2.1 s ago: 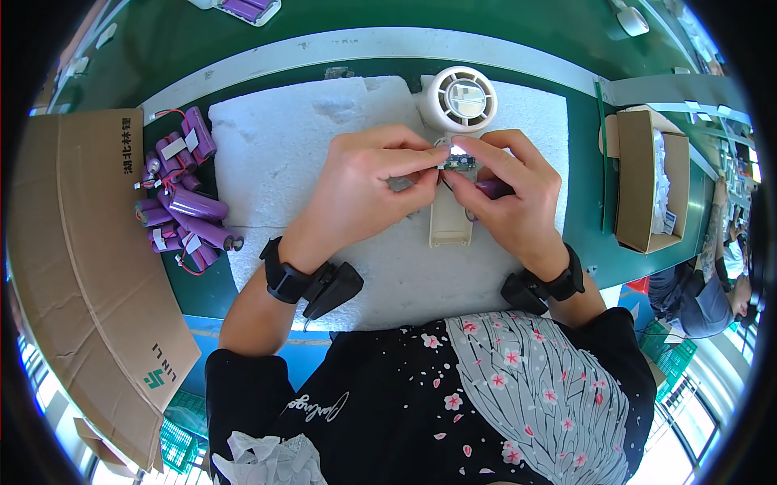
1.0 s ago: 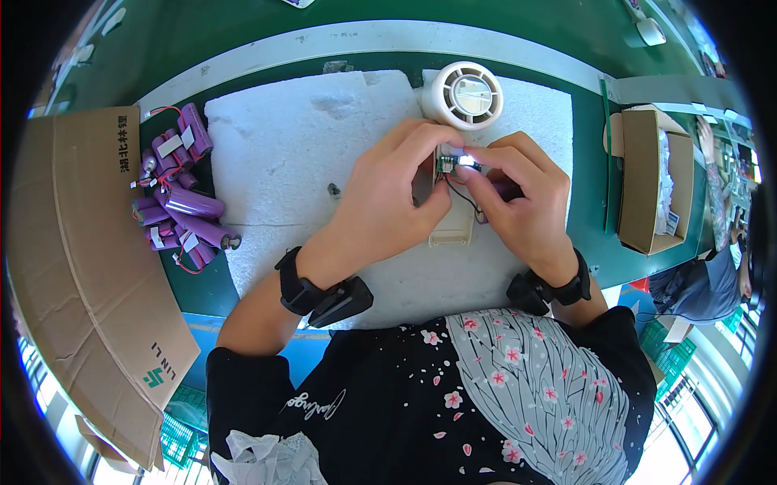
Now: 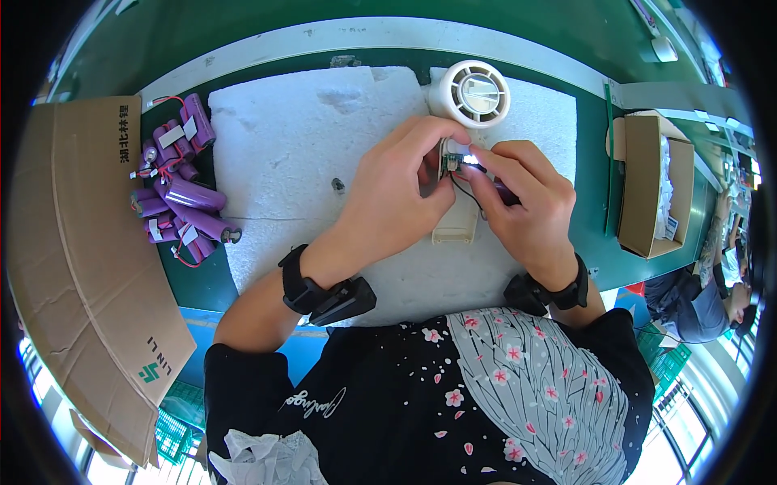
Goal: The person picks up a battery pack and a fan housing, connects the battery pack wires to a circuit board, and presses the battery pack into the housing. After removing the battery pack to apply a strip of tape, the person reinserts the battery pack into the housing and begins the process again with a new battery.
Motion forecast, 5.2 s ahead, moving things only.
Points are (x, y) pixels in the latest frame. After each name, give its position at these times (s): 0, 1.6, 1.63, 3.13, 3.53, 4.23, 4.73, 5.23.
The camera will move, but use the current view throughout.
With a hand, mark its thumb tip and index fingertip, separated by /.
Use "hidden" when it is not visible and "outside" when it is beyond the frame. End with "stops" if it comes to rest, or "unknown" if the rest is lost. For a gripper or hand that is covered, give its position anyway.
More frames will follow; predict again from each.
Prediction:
white handheld fan housing: (459, 147) (462, 148) (462, 147) (445, 127) stops
small green circuit board: (460, 161) (460, 166) (461, 166) (451, 142) (454, 144) (457, 144) (447, 145) (445, 143)
purple battery pack: (505, 194) (504, 199) (505, 201) (505, 210) (466, 214) (453, 192) stops
left hand: (442, 182)/(459, 141) (438, 179)/(471, 160) (438, 178)/(470, 159) (437, 158)/(456, 129) (431, 157)/(460, 131) (434, 158)/(460, 133) (428, 157)/(454, 130) (433, 183)/(459, 130)
right hand: (473, 175)/(476, 153) (477, 206)/(484, 151) (479, 212)/(484, 152) (513, 260)/(489, 158) (471, 256)/(460, 177) (455, 229)/(458, 190) (449, 228)/(467, 206) (456, 228)/(468, 196)

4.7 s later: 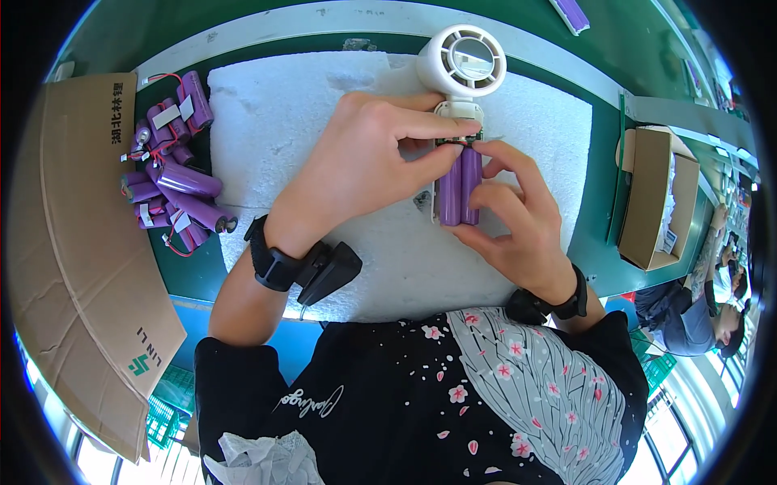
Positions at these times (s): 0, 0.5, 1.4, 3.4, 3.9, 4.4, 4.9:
white handheld fan housing: (460, 121) (460, 120) (462, 119) outside stops
purple battery pack: (459, 187) (458, 184) (459, 180) outside stops
purple battery pack: hidden hidden hidden (190, 145) (146, 190) outside (466, 5)
left hand: (440, 150)/(469, 124) (442, 177)/(474, 125) (448, 178)/(475, 120) (209, 142)/(175, 117) (150, 180)/(109, 154) outside outside
right hand: (455, 224)/(477, 203) (461, 224)/(478, 193) (462, 219)/(480, 167) unknown

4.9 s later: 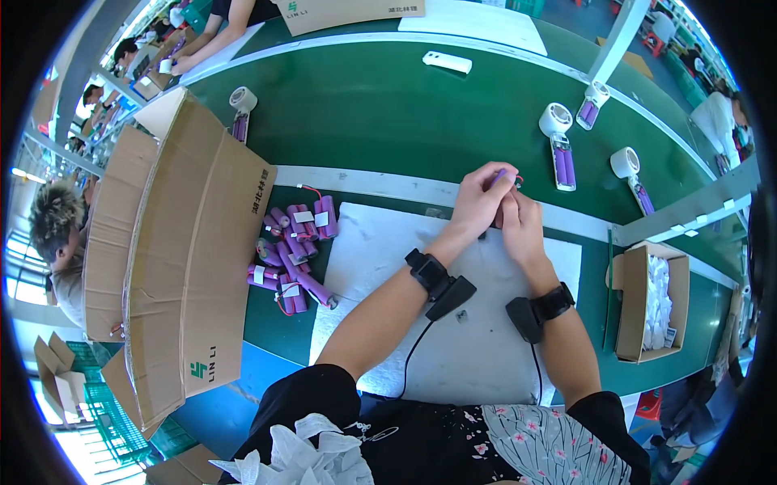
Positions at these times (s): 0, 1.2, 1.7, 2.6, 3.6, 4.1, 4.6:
left hand: (509, 173)/(515, 172) (485, 159)/(503, 170) (492, 163)/(506, 170) (497, 170)/(505, 171) stops
right hand: (504, 193)/(495, 195) (491, 182)/(485, 199) (496, 189)/(487, 195) (497, 195)/(489, 203) stops

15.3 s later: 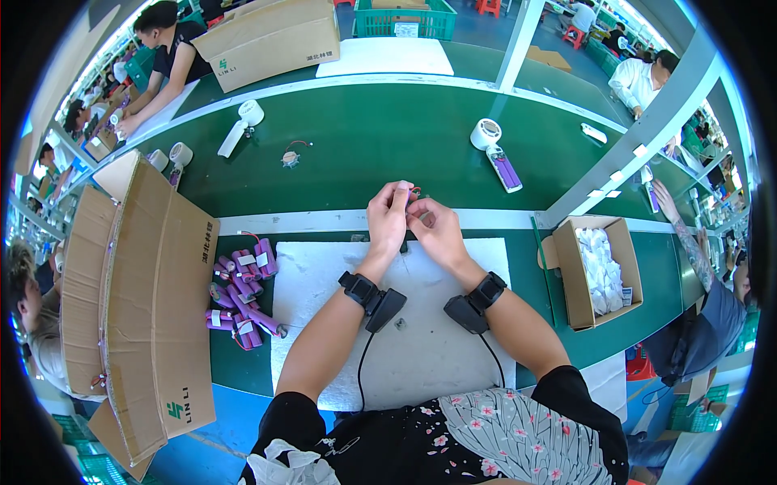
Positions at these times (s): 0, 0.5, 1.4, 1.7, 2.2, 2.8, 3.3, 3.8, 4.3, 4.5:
purple battery pack: (407, 200) (406, 200) (407, 200) (406, 200) (406, 200) (406, 201) (406, 200) (406, 200) (384, 192) (369, 186)
small white tape backing: (410, 215) (410, 215) hidden hidden hidden hidden hidden hidden (487, 175) (498, 156)
right hand: (410, 220)/(409, 213) (408, 221)/(410, 213) (408, 222)/(410, 218) (408, 222)/(408, 217) (409, 221)/(409, 217) (411, 219)/(411, 215) (410, 218)/(409, 216) (411, 214)/(410, 212) (463, 182)/(461, 177) (423, 183)/(421, 176)

